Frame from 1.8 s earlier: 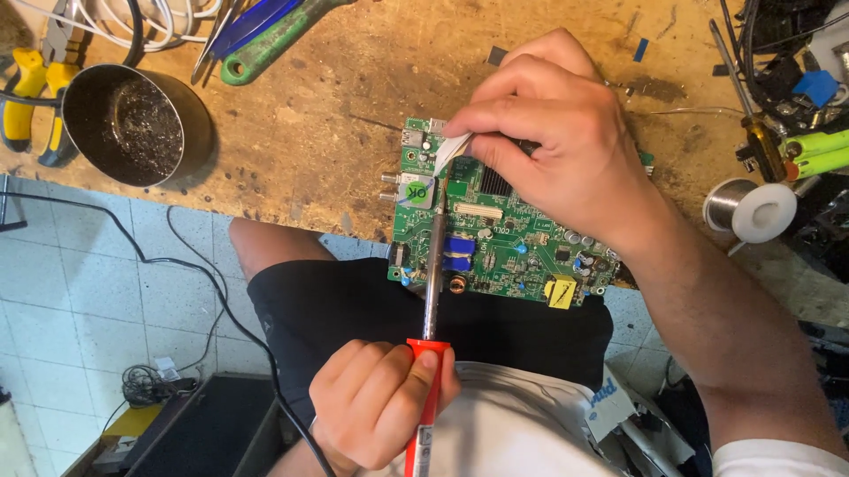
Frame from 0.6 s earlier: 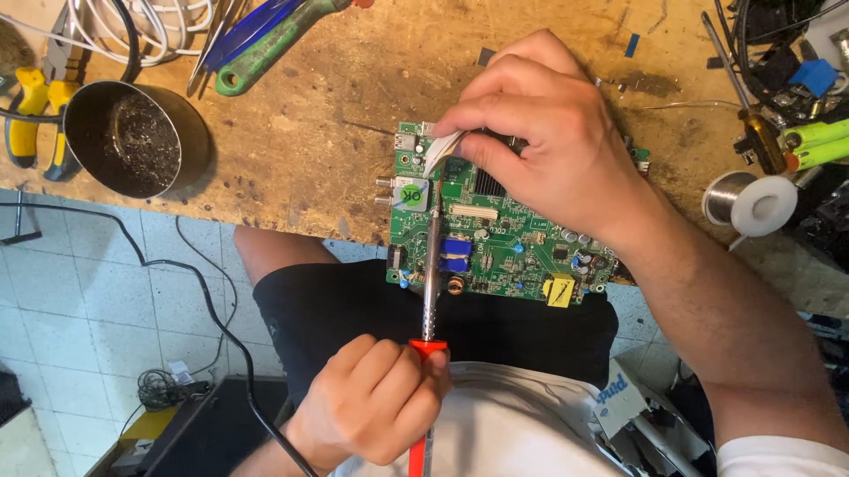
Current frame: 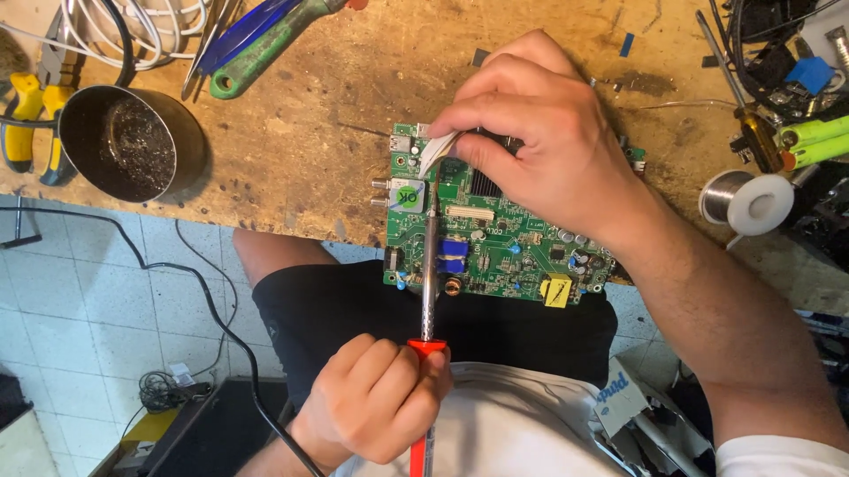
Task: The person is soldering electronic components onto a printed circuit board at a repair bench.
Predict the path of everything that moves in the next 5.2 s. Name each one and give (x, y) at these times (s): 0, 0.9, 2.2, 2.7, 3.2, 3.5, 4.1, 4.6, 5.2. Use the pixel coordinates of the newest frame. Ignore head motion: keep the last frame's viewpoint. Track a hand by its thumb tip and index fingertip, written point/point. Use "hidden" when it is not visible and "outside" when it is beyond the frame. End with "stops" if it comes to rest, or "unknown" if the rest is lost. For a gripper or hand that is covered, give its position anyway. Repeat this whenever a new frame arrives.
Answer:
red-handled soldering iron: (427, 342) (429, 337) (420, 357) (415, 348) (414, 348) (405, 345) (410, 343) (410, 340) (412, 335)
left hand: (442, 357)/(410, 394) (449, 354)/(416, 385) (440, 377)/(415, 392) (435, 363)/(403, 393) (438, 364)/(408, 382) (429, 360)/(395, 374) (434, 360)/(401, 373) (434, 356)/(402, 368) (434, 350)/(406, 361)

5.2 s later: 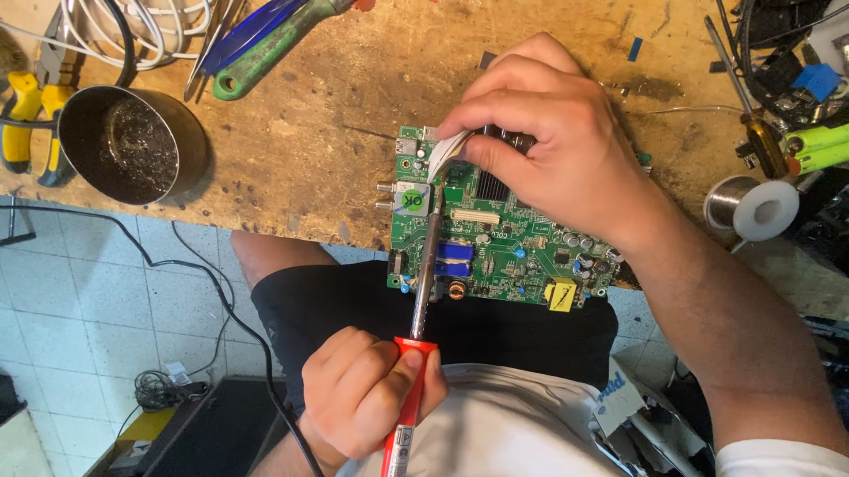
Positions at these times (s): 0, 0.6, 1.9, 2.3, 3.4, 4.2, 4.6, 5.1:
red-handled soldering iron: (417, 339) (414, 350) (411, 341) (410, 345) (406, 345) (347, 360) (392, 358) (427, 354)
white and yellow desoldering wick spool: (450, 147) (446, 155) (447, 148) (447, 150) (446, 150) (493, 97) (502, 92) (501, 95)
left hand: (438, 354)/(411, 365) (437, 365)/(409, 380) (434, 355)/(406, 369) (433, 358)/(404, 373) (430, 357)/(400, 372) (371, 380)/(329, 388) (414, 375)/(377, 391) (454, 365)/(421, 386)
right hand: (452, 140)/(441, 129) (450, 145)/(441, 138) (452, 140)/(440, 130) (450, 143)/(442, 133) (450, 145)/(443, 132) (483, 89)/(492, 72) (496, 78)/(502, 63) (493, 80)/(501, 67)

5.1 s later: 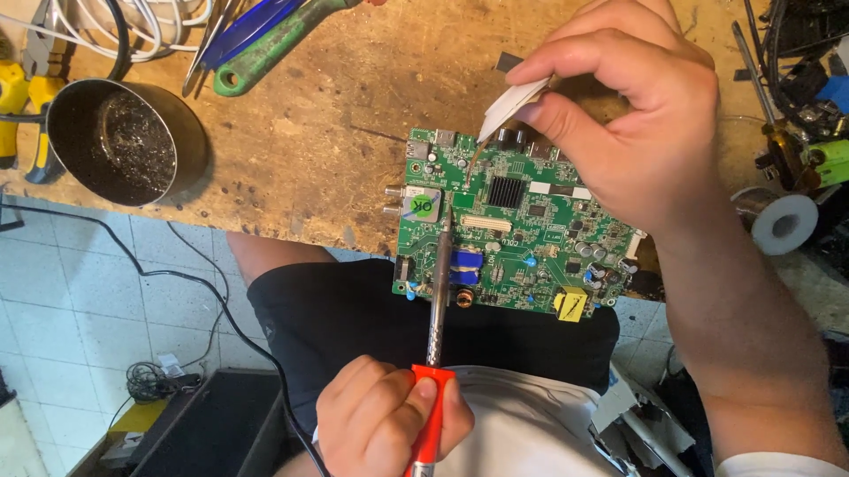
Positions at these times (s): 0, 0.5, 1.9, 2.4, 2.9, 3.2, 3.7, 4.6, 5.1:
right hand: (508, 85)/(518, 71) (512, 83)/(528, 67) (523, 92)/(537, 71) stops

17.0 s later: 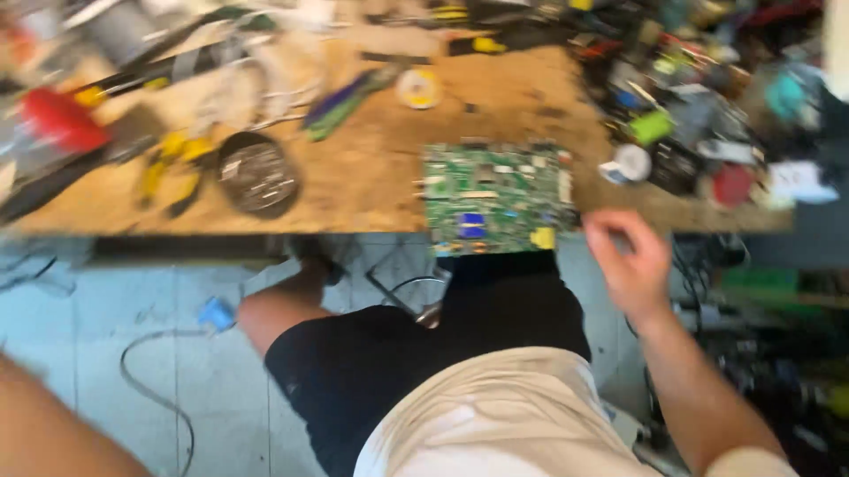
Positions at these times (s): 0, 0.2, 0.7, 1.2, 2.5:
left hand: outside/(24, 343) (96, 312)/(124, 312) (230, 331)/(253, 333) (254, 310)/(272, 313) (270, 308)/(278, 309)
right hand: (592, 232)/(588, 228) (627, 182)/(629, 173) (727, 143)/(733, 133) (744, 166)/(746, 181) (699, 158)/(705, 160)

